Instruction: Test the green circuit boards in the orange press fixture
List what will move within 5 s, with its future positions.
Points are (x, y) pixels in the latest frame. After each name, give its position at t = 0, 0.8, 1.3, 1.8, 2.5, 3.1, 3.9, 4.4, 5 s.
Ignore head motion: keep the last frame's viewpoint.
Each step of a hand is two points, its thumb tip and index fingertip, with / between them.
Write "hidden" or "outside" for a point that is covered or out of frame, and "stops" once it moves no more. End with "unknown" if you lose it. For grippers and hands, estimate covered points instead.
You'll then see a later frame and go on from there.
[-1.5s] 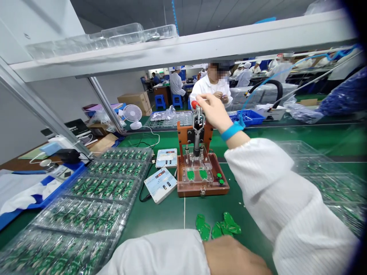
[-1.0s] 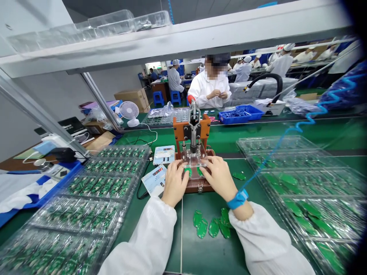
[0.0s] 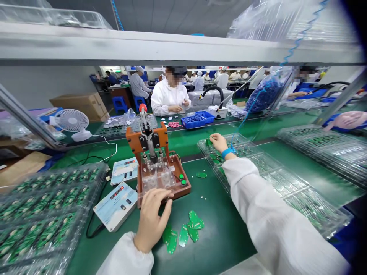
red-handled press lever: (143, 108) (143, 108) (143, 108) (143, 108) (143, 108) (143, 108) (143, 108) (143, 108) (140, 100)
green circuit board: (167, 233) (167, 233) (167, 233) (167, 233) (165, 231) (165, 227) (153, 184) stops
green circuit board: (194, 218) (194, 218) (194, 218) (193, 220) (186, 216) (188, 212) (164, 181) (161, 182) (161, 182)
green circuit board: (198, 225) (198, 225) (198, 225) (198, 225) (196, 218) (194, 212) (191, 210) stops
left hand: (167, 199)/(171, 195) (169, 202)/(174, 197) (167, 227)/(170, 226) (168, 244)/(171, 237) (166, 237)/(170, 231) (167, 236)/(170, 230) (153, 188)/(154, 184) (152, 190)/(153, 187) (180, 218)/(180, 208)
right hand: (207, 135)/(208, 135) (204, 136)/(206, 135) (195, 190)/(194, 189) (197, 229)/(192, 221) (191, 212)/(182, 212) (188, 219)/(185, 210) (166, 185)/(165, 178) (171, 171)/(169, 170) (136, 88)/(131, 96)

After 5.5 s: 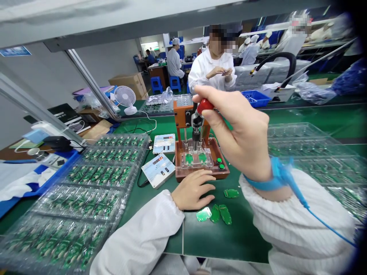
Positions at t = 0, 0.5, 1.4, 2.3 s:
red-handled press lever: (205, 107) (200, 121) stops
left hand: (215, 197)/(215, 190) (215, 196)/(216, 191) (165, 170)/(168, 149) (164, 170)/(165, 147)
right hand: (208, 110)/(191, 92) (207, 143)/(193, 129) (204, 145)/(198, 127) (203, 145)/(198, 127)

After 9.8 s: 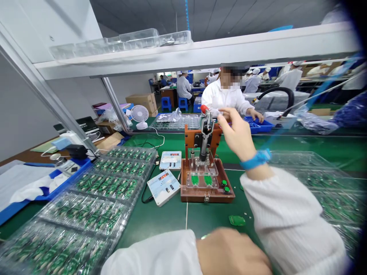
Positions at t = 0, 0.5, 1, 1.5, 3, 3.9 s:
green circuit board: (195, 180) (195, 179) (202, 188) (254, 150) (261, 157) (259, 157)
green circuit board: (208, 180) (208, 180) (216, 190) (260, 150) (266, 156) (262, 157)
right hand: (218, 118)/(216, 115) (210, 176)/(206, 172) (215, 184)/(213, 184) (257, 147)/(256, 146) (262, 156)/(265, 154) (257, 154)/(259, 152)

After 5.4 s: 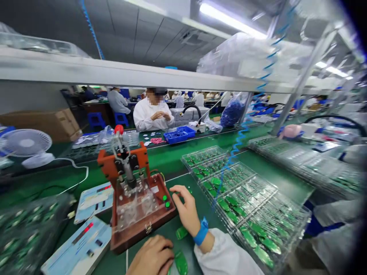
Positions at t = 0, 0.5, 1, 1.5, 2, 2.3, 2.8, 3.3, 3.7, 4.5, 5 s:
red-handled press lever: (119, 130) (119, 130) (119, 130) (119, 130) (119, 130) (119, 130) (119, 130) (119, 130) (123, 127) (116, 179) (121, 176)
green circuit board: outside outside outside (131, 215) (133, 213) (133, 212) (130, 215) stops
green circuit board: (162, 271) (162, 271) (157, 266) (154, 273) (150, 250) (147, 207) stops
left hand: (170, 256)/(174, 259) outside/(149, 270) outside (131, 220)/(131, 214) (131, 219)/(132, 215) (131, 218)/(132, 215) (125, 222)/(128, 213) (151, 248)/(157, 249) (155, 249)/(159, 250) (161, 248)/(164, 247) (144, 255)/(142, 253)
right hand: (174, 193)/(170, 191) (165, 235)/(166, 237) outside/(157, 263) outside (156, 261)/(152, 252) (150, 212)/(150, 208) (146, 213)/(146, 207) (153, 152)/(150, 145) (119, 112)/(118, 120) (131, 195)/(111, 196) (135, 193)/(115, 192)

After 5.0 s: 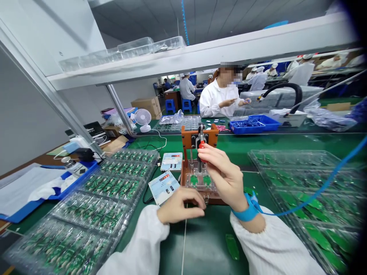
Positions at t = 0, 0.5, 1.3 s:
left hand: (207, 214)/(204, 212) (170, 190)/(174, 165) (168, 192)/(170, 165)

